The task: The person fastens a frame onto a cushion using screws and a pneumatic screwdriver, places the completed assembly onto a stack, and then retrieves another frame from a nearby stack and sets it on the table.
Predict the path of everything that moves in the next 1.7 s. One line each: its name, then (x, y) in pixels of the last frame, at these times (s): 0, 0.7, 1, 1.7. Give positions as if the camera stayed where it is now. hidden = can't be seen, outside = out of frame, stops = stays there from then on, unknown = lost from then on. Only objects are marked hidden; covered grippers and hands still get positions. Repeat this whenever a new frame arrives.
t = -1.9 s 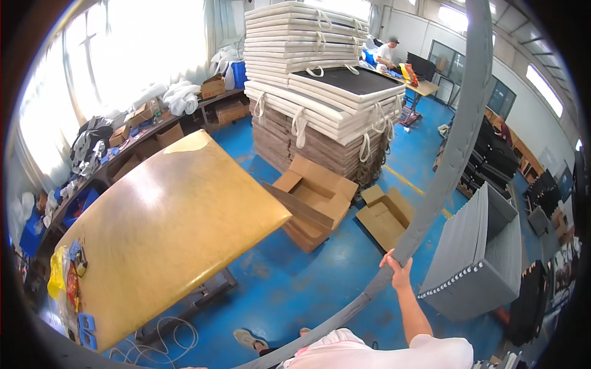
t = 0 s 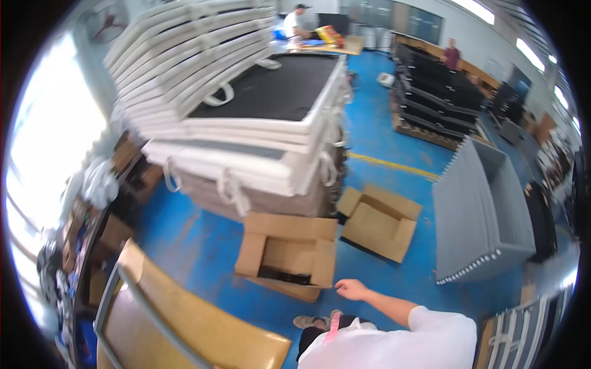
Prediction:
grey fabric-covered rectangular frame: hidden (163, 336) (162, 330) (133, 291)

